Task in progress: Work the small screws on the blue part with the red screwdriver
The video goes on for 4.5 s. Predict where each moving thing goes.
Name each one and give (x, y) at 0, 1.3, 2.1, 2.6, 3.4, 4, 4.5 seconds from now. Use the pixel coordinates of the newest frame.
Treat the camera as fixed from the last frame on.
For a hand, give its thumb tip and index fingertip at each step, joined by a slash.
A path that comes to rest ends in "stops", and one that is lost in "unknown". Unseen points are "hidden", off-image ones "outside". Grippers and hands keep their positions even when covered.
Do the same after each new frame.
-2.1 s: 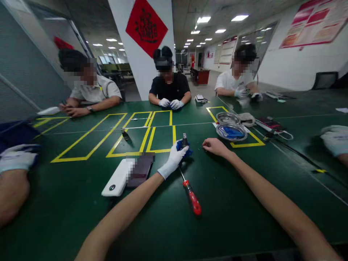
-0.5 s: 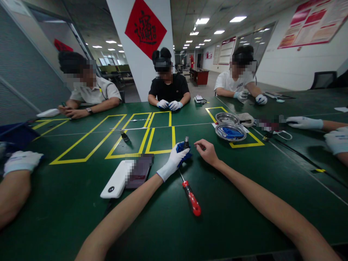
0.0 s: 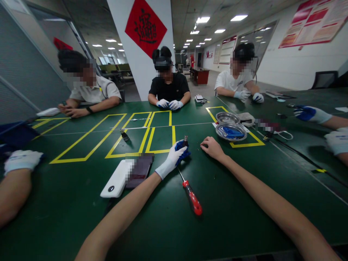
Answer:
red-handled screwdriver: (191, 195) (191, 195) (191, 195) (191, 195) (208, 134) (205, 138) (205, 139)
dark blue part with metal tip: (185, 144) (189, 146) (187, 146) (180, 143) (174, 146) stops
left hand: (187, 147)/(185, 141) (190, 151)/(190, 145) (190, 151)/(187, 145) (184, 145)/(182, 142) (178, 151)/(176, 145) stops
right hand: (202, 146)/(201, 146) (193, 145)/(193, 147) (192, 152)/(189, 149) (187, 178)/(176, 180) (211, 132)/(218, 127) (209, 136)/(213, 131) (208, 137)/(213, 132)

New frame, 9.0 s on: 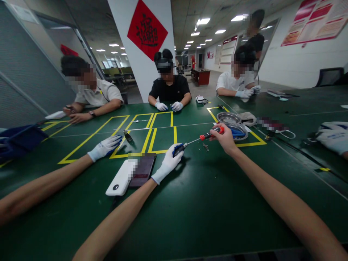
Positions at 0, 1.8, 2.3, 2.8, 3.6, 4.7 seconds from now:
red-handled screwdriver: (207, 136) (215, 150) (213, 151) (210, 150) (208, 143) (217, 153)
dark blue part with metal tip: (179, 149) hidden (110, 139) (108, 146) (112, 147) hidden
right hand: (211, 131)/(214, 128) (220, 146)/(223, 145) (218, 148)/(221, 147) (216, 149)/(219, 148) (216, 147)/(219, 146) (220, 150)/(224, 147)

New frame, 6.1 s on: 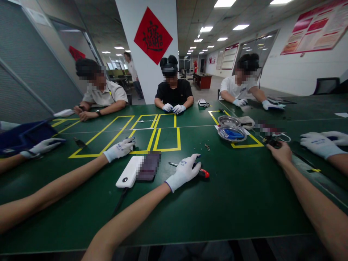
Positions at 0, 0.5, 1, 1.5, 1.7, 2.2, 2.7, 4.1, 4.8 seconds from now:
red-handled screwdriver: (196, 170) (196, 170) (196, 170) (196, 170) (196, 170) (196, 170) (196, 170) (198, 167) (213, 150)
dark blue part with metal tip: hidden (236, 156) (190, 154) (188, 149) (188, 148) (191, 147) (192, 147) (181, 146) (183, 149)
left hand: (200, 164)/(200, 155) (202, 167)/(196, 150) (193, 160)/(191, 153) (193, 152)/(192, 151) (193, 151)/(192, 148) (193, 150)/(193, 147) (193, 150)/(193, 148) (186, 148)/(184, 145) (186, 153)/(186, 145)

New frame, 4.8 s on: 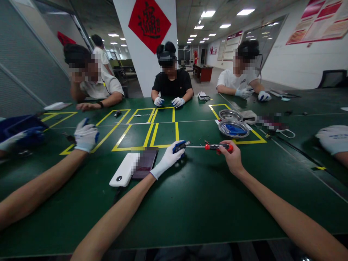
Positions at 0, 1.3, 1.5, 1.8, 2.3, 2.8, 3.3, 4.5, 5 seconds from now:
red-handled screwdriver: (214, 147) (218, 146) (213, 149) (197, 161) (187, 171) stops
dark blue part with metal tip: (182, 146) (184, 147) (175, 141) (172, 138) (181, 140) (181, 142) (183, 142) stops
left hand: (185, 150)/(185, 142) (185, 151)/(185, 143) (179, 144)/(177, 139) (177, 143)/(172, 137) (183, 145)/(183, 142) (184, 146)/(183, 141) (186, 148)/(184, 143) stops
right hand: (220, 146)/(221, 143) (222, 145)/(226, 141) (217, 149)/(221, 145) (201, 168)/(201, 159) (194, 144)/(193, 142) (189, 142)/(188, 142) (187, 144)/(184, 144) (189, 144)/(187, 144) (188, 145)/(187, 146)

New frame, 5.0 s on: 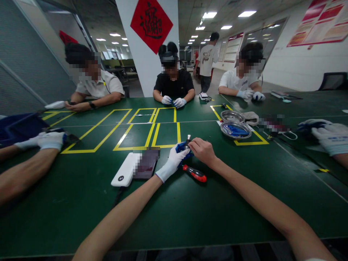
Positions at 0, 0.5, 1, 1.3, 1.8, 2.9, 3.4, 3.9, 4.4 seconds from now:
red-handled screwdriver: (191, 172) (191, 172) (191, 172) (191, 172) (191, 172) (219, 144) stops
right hand: (191, 146)/(190, 146) (191, 147)/(189, 145) (192, 146)/(190, 146) (191, 148)/(188, 147) (191, 155)/(187, 149) (228, 142)/(226, 141) (225, 144)/(224, 141) stops

